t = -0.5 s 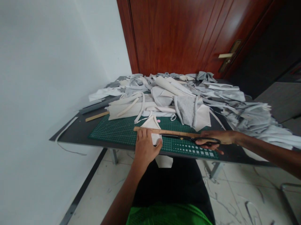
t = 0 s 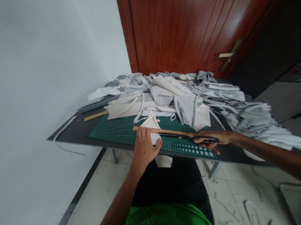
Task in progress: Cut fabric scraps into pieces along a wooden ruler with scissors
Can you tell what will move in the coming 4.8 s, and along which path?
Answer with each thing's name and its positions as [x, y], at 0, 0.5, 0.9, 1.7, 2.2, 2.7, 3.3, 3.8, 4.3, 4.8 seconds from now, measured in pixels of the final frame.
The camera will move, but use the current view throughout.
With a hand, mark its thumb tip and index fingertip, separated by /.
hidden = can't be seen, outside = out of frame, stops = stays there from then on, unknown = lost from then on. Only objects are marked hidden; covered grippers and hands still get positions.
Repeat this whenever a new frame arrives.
right hand: [194, 141]/[202, 145] [196, 139]/[206, 143] [193, 140]/[201, 145] [191, 140]/[200, 145] [192, 139]/[201, 144] [190, 139]/[200, 144] [189, 138]/[199, 145] [190, 137]/[198, 144] [190, 135]/[199, 141] [189, 133]/[201, 140]

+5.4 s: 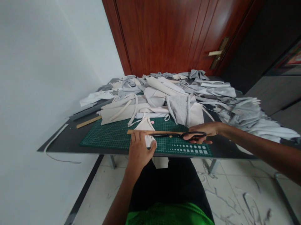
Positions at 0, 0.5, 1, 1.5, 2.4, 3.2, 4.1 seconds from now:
left hand: [153, 141]/[149, 136] [153, 141]/[148, 137] [157, 141]/[148, 137] [147, 140]/[149, 137] [150, 147]/[151, 143] [152, 151]/[151, 144] [148, 153]/[152, 145]
right hand: [183, 139]/[194, 142] [184, 140]/[194, 143] [182, 137]/[193, 144] [183, 136]/[193, 141] [181, 137]/[192, 140] [181, 137]/[193, 139] [179, 133]/[192, 139]

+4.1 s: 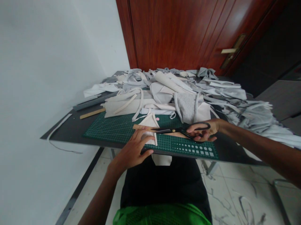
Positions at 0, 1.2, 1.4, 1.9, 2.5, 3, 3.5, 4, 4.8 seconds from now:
black-handled scissors: [180, 131] [176, 132] [176, 132] [176, 132] [180, 133] [175, 133] [175, 134] [175, 134] [173, 135]
right hand: [186, 132]/[198, 139] [181, 135]/[192, 139] [181, 135]/[193, 140] [182, 136]/[192, 141] [185, 136]/[198, 142] [181, 138]/[192, 143] [180, 139]/[191, 142] [181, 139]/[192, 142] [177, 141]/[189, 145]

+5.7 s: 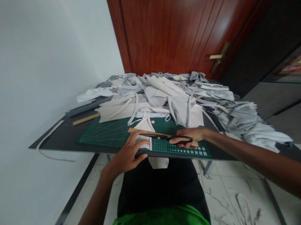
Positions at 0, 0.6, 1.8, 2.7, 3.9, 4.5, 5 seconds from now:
black-handled scissors: [165, 137] [165, 137] [164, 136] [162, 136] [159, 135] [157, 135] [153, 136]
right hand: [169, 143]/[181, 146] [167, 142]/[179, 145] [164, 142]/[178, 145] [163, 142]/[177, 144] [158, 141]/[173, 143] [155, 140]/[171, 143] [158, 148]/[166, 144]

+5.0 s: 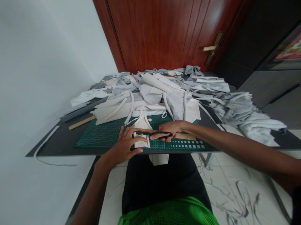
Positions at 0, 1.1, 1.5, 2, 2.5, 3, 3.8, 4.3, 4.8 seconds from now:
black-handled scissors: [150, 134] [199, 122] [210, 116] stops
small four-sided white fabric piece: hidden [136, 138] [130, 139] [142, 133] [145, 131] [144, 135] [149, 135] [148, 134] [155, 135]
left hand: [141, 149]/[146, 143] [134, 140]/[137, 133] [131, 137]/[127, 132] [143, 132]/[140, 126] [146, 130]/[143, 125] [148, 133]/[138, 130] [144, 137]/[143, 127] [139, 131]/[138, 124] [139, 133]/[137, 124]
right hand: [156, 146]/[164, 141] [199, 130]/[211, 141] [207, 122]/[214, 128] [208, 119]/[215, 120] [200, 124]/[203, 123] [144, 132]/[150, 143] [158, 130]/[157, 133] [155, 128]/[157, 133] [163, 124]/[161, 131]

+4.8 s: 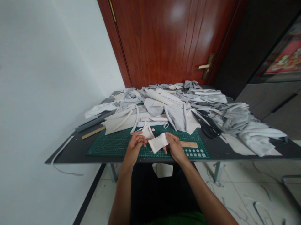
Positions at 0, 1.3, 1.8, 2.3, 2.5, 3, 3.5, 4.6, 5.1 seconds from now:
wooden ruler: [164, 142] [164, 142] [164, 142] [164, 141] [163, 142] [165, 143] [172, 137] [179, 134] [179, 134]
triangular white fabric scrap: [147, 133] [147, 133] [147, 133] [147, 133] [147, 133] [147, 133] [147, 133] [151, 137] [156, 143]
small four-sided white fabric piece: [159, 143] [172, 136] [203, 103] hidden hidden hidden hidden hidden hidden
left hand: [144, 141]/[142, 133] [148, 139]/[148, 136] [149, 141]/[151, 139] [145, 142]/[147, 141] [137, 141]/[142, 137] [137, 143]/[141, 135] [134, 140]/[132, 129] [151, 139]/[150, 142] [155, 143]/[156, 143]
right hand: [165, 133]/[163, 139] [169, 133]/[167, 131] [192, 111]/[200, 98] [176, 142]/[171, 138] [174, 144]/[169, 142] [172, 145]/[171, 142] [181, 140]/[180, 139] [161, 148]/[153, 140] [163, 148]/[153, 142]

